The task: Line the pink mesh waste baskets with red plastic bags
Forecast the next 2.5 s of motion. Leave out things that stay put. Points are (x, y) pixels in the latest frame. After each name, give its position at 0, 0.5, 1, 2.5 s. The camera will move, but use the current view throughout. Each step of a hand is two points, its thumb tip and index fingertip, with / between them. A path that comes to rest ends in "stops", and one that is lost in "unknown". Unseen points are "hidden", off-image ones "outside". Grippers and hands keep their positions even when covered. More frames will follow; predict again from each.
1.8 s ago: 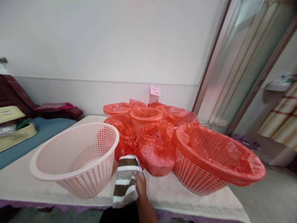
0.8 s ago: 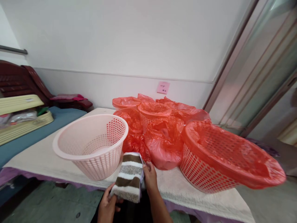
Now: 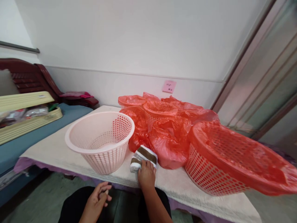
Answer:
left hand: (108, 188)/(107, 183) (92, 199)/(94, 200) (73, 174)/(69, 165) (57, 142)/(39, 131)
right hand: (143, 167)/(141, 162) (143, 164)/(141, 156) (139, 167)/(136, 164) (137, 164)/(134, 166)

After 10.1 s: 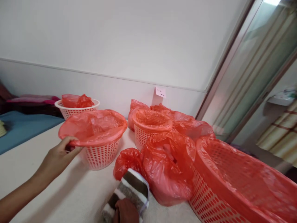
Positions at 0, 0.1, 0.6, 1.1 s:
striped folded towel: (129, 195) (129, 196) (129, 200) outside
pink mesh waste basket: (97, 146) (94, 149) (68, 184) (82, 184)
red plastic bag liner: (94, 127) (91, 132) (66, 178) (82, 158)
left hand: (83, 146)/(78, 144) (76, 157)/(72, 154) outside (5, 189)/(15, 190)
right hand: (120, 213)/(116, 209) (119, 211)/(115, 209) (120, 212)/(115, 213) (124, 170)/(119, 172)

